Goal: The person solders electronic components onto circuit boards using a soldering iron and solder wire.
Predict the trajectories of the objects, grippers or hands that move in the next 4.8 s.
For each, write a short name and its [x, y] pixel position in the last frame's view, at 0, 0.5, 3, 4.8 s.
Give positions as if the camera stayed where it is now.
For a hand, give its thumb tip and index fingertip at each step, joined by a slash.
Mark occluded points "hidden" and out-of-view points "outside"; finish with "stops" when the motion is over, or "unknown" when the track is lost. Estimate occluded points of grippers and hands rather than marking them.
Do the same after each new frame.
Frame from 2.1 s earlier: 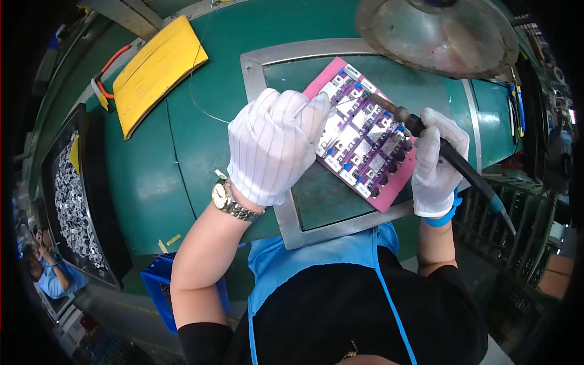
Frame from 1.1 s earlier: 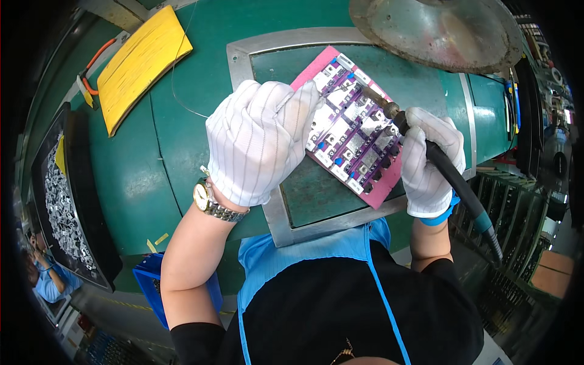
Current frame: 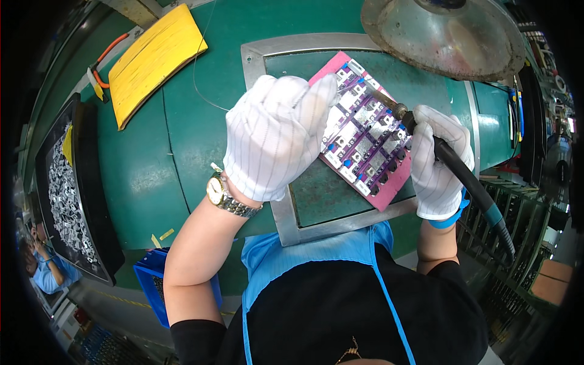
soldering iron with black handle: [433, 142] [456, 160] [487, 124] hidden
right hand: [414, 122]/[421, 114] [461, 157]/[457, 139] [486, 105]/[488, 98] unknown

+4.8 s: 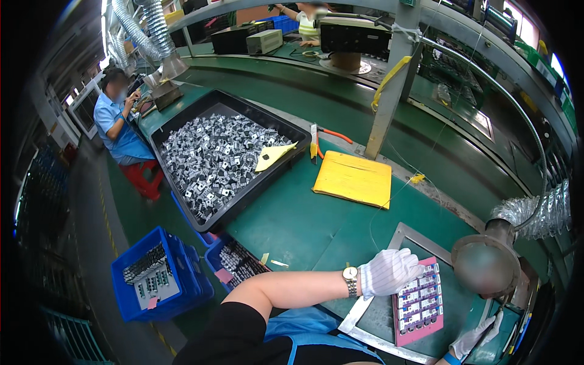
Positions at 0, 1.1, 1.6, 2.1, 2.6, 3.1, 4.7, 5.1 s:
soldering iron with black handle: hidden [488, 328] [488, 327] [495, 322] [501, 317] [494, 325] [490, 327] [492, 332]

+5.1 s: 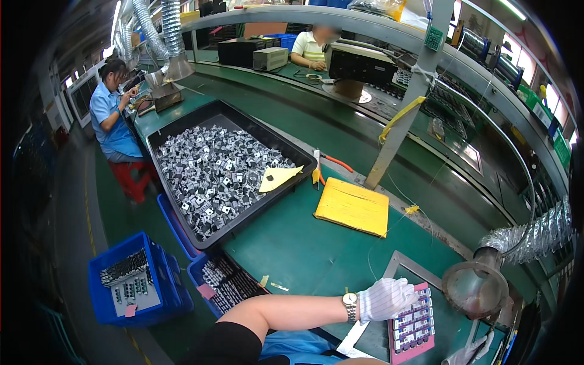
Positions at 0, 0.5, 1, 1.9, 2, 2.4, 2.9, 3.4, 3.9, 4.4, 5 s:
soldering iron with black handle: [480, 348] [463, 348] [440, 347] [426, 327] [424, 326] [428, 325] [441, 334] [444, 339] [441, 337] [434, 335] [436, 335]
thin silver solder wire: [372, 272] [372, 272] [370, 275] [374, 271] [373, 269] [376, 266] [378, 259] [371, 241] [406, 278] [367, 266] [377, 268]
left hand: [407, 303]/[414, 296] [409, 307]/[415, 301] [403, 313]/[413, 305] [401, 314]/[416, 305] [400, 313]/[412, 305] [401, 307]/[412, 299] [403, 299]/[411, 294] [402, 277]/[403, 275] [396, 268]/[407, 261] [397, 308]/[409, 304] [402, 312]/[415, 304]
right hand: [486, 336]/[490, 333] outside/[486, 360] [434, 337]/[439, 331] [417, 324]/[418, 322] [416, 325]/[415, 323] [419, 324]/[417, 333] [434, 330]/[435, 329] [437, 339]/[439, 337] [429, 335]/[435, 334] [420, 335]/[428, 334] [426, 330]/[432, 331]

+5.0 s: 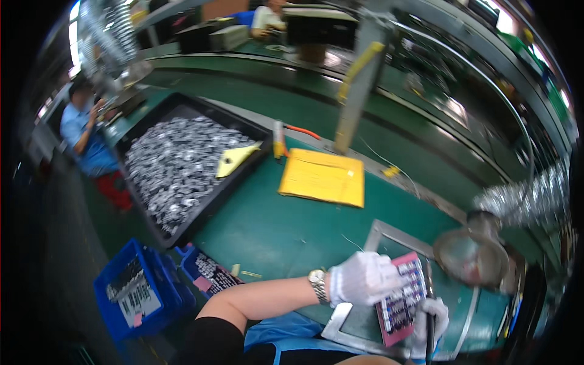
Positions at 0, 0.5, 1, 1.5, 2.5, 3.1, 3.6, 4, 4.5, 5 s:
soldering iron with black handle: [431, 312] [430, 306] [432, 315] [439, 311] [450, 312] [432, 306] [430, 315] [448, 317] [449, 315] [445, 310]
thin silver solder wire: [354, 244] [352, 244] [350, 241] [352, 239] [348, 234] [350, 237] [349, 241] [347, 234] [345, 224] [344, 226]
left hand: [389, 290]/[401, 282] [387, 292]/[398, 284] [389, 289]/[396, 279] [388, 282]/[396, 272] [390, 274]/[393, 267] [386, 280]/[393, 270] [385, 285]/[393, 274] [375, 253]/[385, 251] [377, 259]/[385, 257] [371, 268]/[385, 265]
right hand: [419, 307]/[425, 308] [419, 314]/[424, 301] [421, 312]/[423, 304] [426, 315]/[434, 302] [438, 306]/[437, 297] [422, 304]/[424, 296] [422, 309]/[425, 303] [433, 315]/[447, 311] [458, 311]/[454, 303] [446, 304]/[449, 298]

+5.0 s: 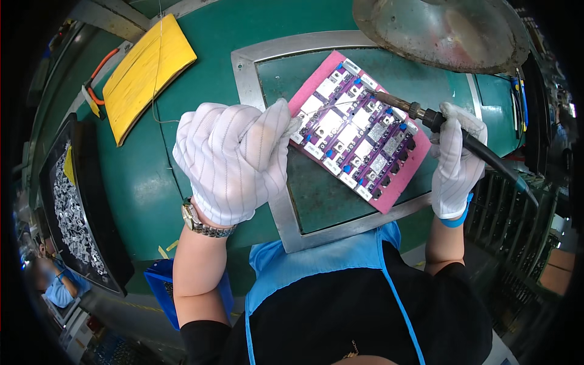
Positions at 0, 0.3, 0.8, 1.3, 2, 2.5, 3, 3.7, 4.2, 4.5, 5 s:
soldering iron with black handle: [450, 130] [445, 133] [434, 145] [440, 141] [511, 165] hidden hidden [509, 93] [507, 95] stops
thin silver solder wire: [164, 122] [172, 120] [183, 117] [176, 116] [164, 119] [207, 101] [220, 91] [159, 112] [162, 115] [314, 36] [310, 41]
left hand: [273, 125]/[285, 111] [276, 124]/[291, 108] [281, 130]/[305, 107] [278, 122]/[298, 104] [270, 117]/[282, 96] [307, 116]/[299, 109] [327, 114]/[317, 106] [256, 68]/[247, 63] [250, 69]/[241, 69] [268, 66]/[254, 61] [266, 71]/[253, 67]
right hand: [448, 120]/[446, 106] [427, 123]/[439, 110] [410, 136]/[428, 119] [428, 128]/[434, 113] [519, 163]/[516, 153] [500, 60]/[503, 54] [495, 83]/[499, 73] [515, 99]/[513, 91] [508, 90]/[505, 82] [508, 92]/[502, 86] [509, 93]/[509, 90]

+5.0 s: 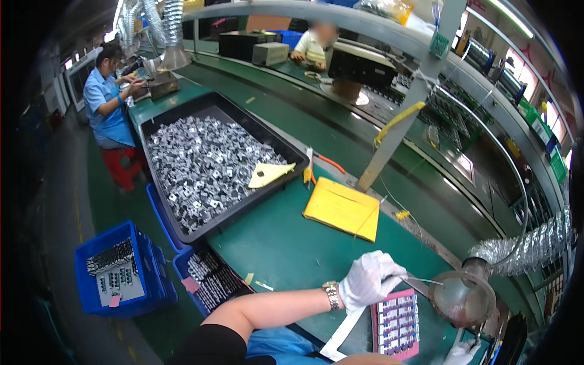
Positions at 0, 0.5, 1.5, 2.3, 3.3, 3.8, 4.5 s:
soldering iron with black handle: [476, 340] [477, 338] hidden [476, 344] [468, 364] [474, 347] [479, 361]
thin silver solder wire: [422, 280] [425, 283] [127, 122] [342, 143] [386, 259] [395, 293] [378, 251]
left hand: [401, 278]/[401, 273] [401, 281]/[403, 274] [193, 171]/[172, 78] [41, 224]/[50, 156] unknown
right hand: [480, 341]/[481, 338] [479, 341]/[478, 337] [479, 352]/[477, 347] [472, 354]/[473, 346] [475, 355]/[476, 352] [474, 337]/[479, 334] [484, 354]/[481, 353]

